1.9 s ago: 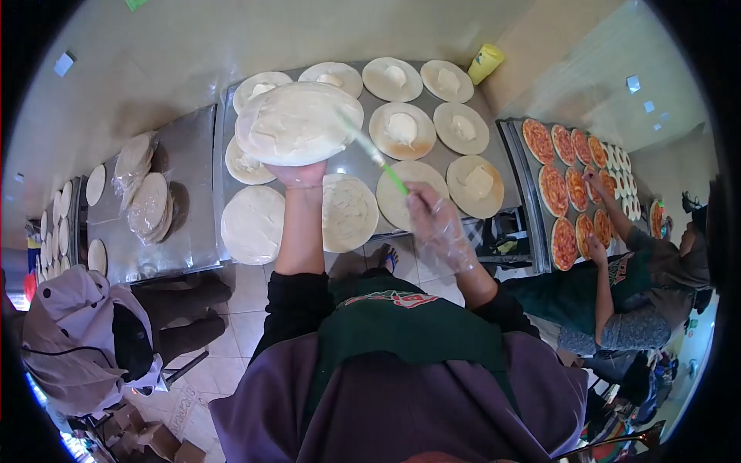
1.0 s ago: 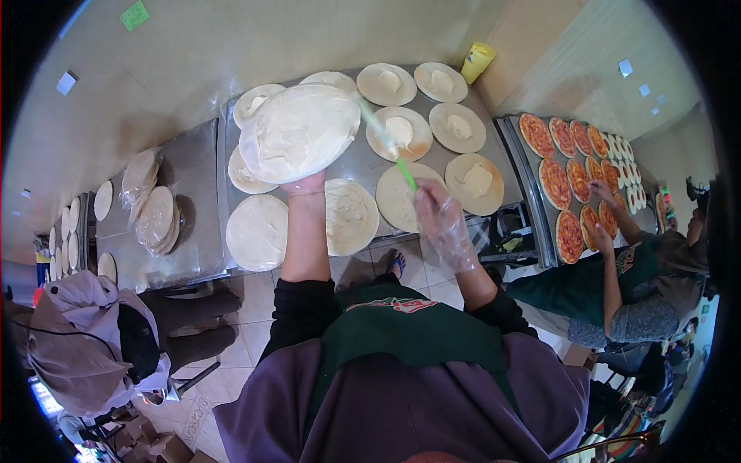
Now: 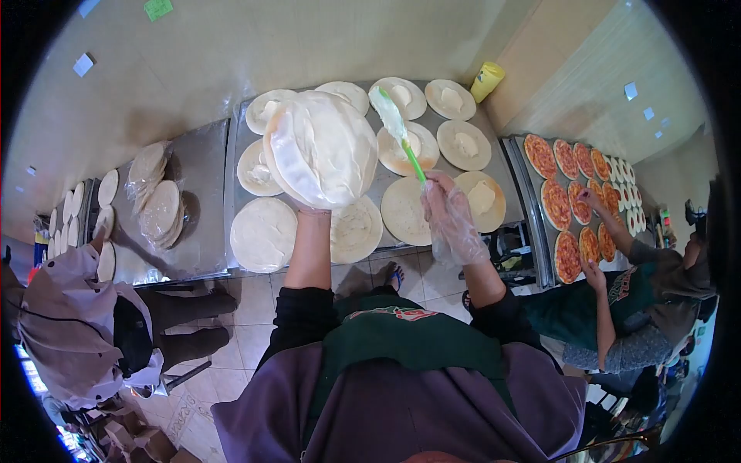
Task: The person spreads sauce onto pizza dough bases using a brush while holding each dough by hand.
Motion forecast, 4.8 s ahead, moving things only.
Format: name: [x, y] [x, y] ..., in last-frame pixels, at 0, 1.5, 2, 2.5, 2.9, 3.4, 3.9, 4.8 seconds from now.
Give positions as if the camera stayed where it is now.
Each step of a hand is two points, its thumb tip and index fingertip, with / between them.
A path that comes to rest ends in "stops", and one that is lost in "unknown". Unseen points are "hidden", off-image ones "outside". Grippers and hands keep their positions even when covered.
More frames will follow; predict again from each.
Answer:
green-handled spatula brush: [402, 137] [343, 173] [336, 190] [348, 183] [387, 146] [399, 147] [365, 180] [369, 180]
pale pizza base with white sauce: [321, 149] [347, 158] [349, 163] [355, 165] [359, 164] [356, 165] [362, 171] [366, 168]
left hand: [285, 154]/[304, 130] [318, 156]/[335, 134] [317, 165]/[338, 146] [324, 158]/[341, 141] [322, 158]/[344, 138] [320, 159]/[343, 138] [328, 162]/[348, 146] [327, 153]/[353, 142]
right hand: [427, 186]/[418, 184] [385, 209]/[377, 198] [397, 209]/[387, 195] [411, 199]/[399, 188] [423, 184]/[416, 173] [431, 188]/[425, 177] [429, 195]/[419, 184] [429, 197]/[419, 186]

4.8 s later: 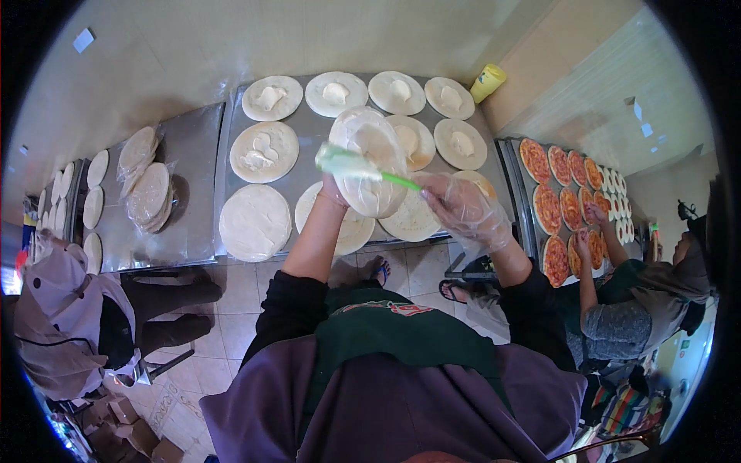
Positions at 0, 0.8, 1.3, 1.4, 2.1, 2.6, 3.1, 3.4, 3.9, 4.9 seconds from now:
green-handled spatula brush: [370, 172] [368, 186] [350, 181] [339, 200] [347, 187] [360, 190] [375, 170] [362, 191] [367, 191] [379, 186]
pale pizza base with white sauce: [367, 161] [356, 148] [356, 148] [351, 147] [358, 147] [343, 133] [332, 130] [319, 129] stops
left hand: [328, 142]/[355, 133] [321, 135]/[348, 119] [318, 137]/[342, 118] [317, 137]/[340, 118] [317, 138]/[343, 122] [313, 121]/[336, 106] [301, 119]/[323, 102] [289, 125]/[315, 103] unknown
right hand: [431, 194]/[421, 183] [409, 222]/[403, 216] [397, 210]/[390, 199] [396, 219]/[388, 208] [404, 202]/[393, 192] [412, 210]/[405, 202] [414, 206]/[409, 199] [409, 221]/[402, 212] [404, 231]/[397, 220] [413, 223]/[410, 211]

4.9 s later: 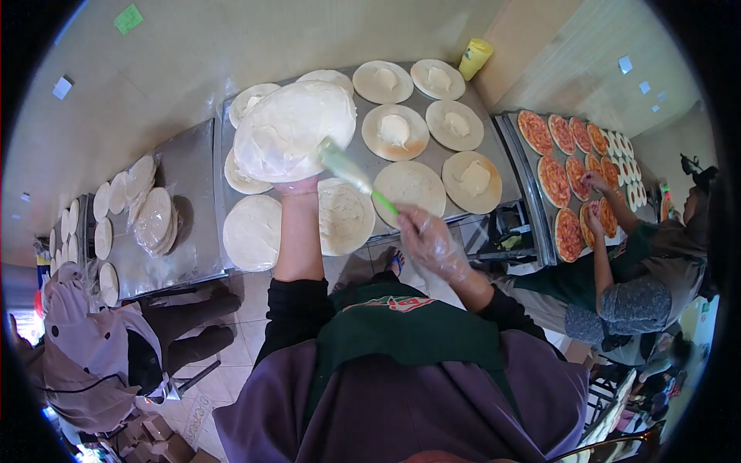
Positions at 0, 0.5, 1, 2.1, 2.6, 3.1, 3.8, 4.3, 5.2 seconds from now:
green-handled spatula brush: [364, 184] [400, 137] [384, 178] [388, 159] [383, 147] [375, 150] [385, 158] [386, 173] [345, 219]
right hand: [403, 218]/[398, 206] [431, 184]/[425, 177] [419, 214]/[412, 207] [411, 200]/[407, 191] [411, 195]/[407, 189] [406, 191]/[403, 182] [413, 204]/[409, 196] [406, 220]/[403, 211] [380, 251]/[378, 238]

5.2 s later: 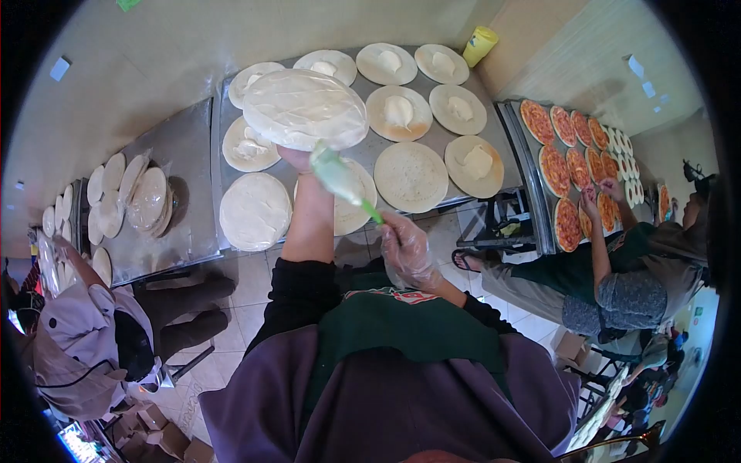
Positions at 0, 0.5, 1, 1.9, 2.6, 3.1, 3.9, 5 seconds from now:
green-handled spatula brush: [351, 192] [330, 214] [472, 119] [356, 219] [398, 152] [419, 168] [367, 145] [476, 123]
pale pizza base with white sauce: [306, 110] [305, 117] hidden hidden [297, 161] [299, 152] [345, 170] [326, 126]
right hand: [387, 226]/[385, 212] [372, 241]/[366, 228] [477, 172]/[463, 167] [404, 238]/[402, 227] [438, 184]/[433, 181] [447, 201]/[440, 201] [405, 185]/[399, 179] [493, 158]/[483, 158]

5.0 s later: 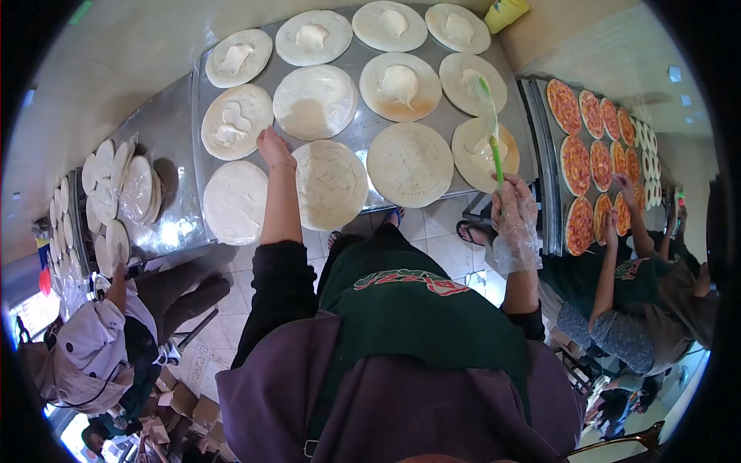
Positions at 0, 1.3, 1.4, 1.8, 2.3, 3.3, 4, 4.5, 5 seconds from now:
green-handled spatula brush: [492, 130] [491, 103] [490, 95] [440, 131] [460, 112] [404, 153] [461, 127] [443, 121] [437, 107]
browned-edge pizza base with white sauce: [399, 87] [418, 89] [419, 89] [418, 95] [401, 93] [393, 80] [407, 83] [411, 88] [421, 96]
right hand: [506, 181]/[495, 175] [510, 148]/[508, 146] [508, 138]/[507, 136] [476, 173]/[474, 166] [485, 159]/[486, 156] [448, 199]/[447, 194] [476, 172]/[476, 166] [471, 177]/[468, 167] [465, 164]/[464, 156]

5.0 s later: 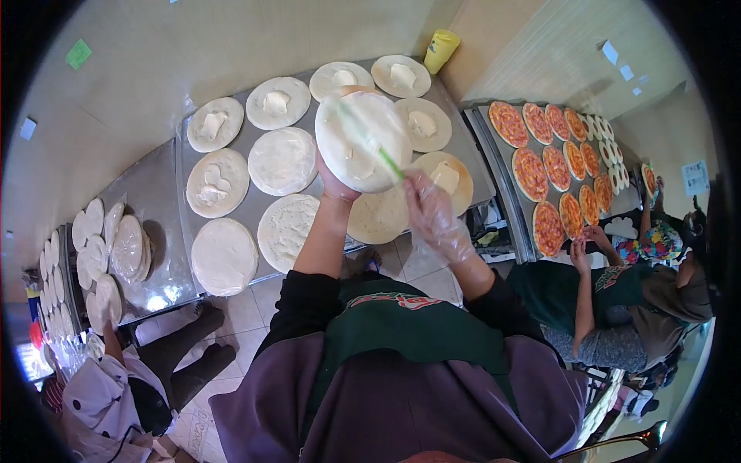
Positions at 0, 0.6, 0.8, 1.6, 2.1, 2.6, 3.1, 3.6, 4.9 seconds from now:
green-handled spatula brush: [373, 145] [396, 139] [369, 176] [371, 197] [373, 206] [373, 194] [406, 161] [415, 146] [380, 131]
browned-edge pizza base with white sauce: [362, 139] [368, 139] [365, 134] [341, 128] [328, 124] hidden hidden hidden [365, 158]
left hand: [321, 133]/[349, 111] [327, 129]/[356, 111] [330, 124]/[356, 106] [298, 123]/[323, 99] [286, 128]/[310, 101] unknown
right hand: [404, 185]/[402, 179] [423, 186]/[421, 180] [409, 209]/[407, 202] [414, 228]/[411, 221] [417, 235]/[414, 227] [418, 222]/[413, 217] [435, 200]/[432, 194] [440, 188]/[436, 184] [404, 169]/[401, 166]

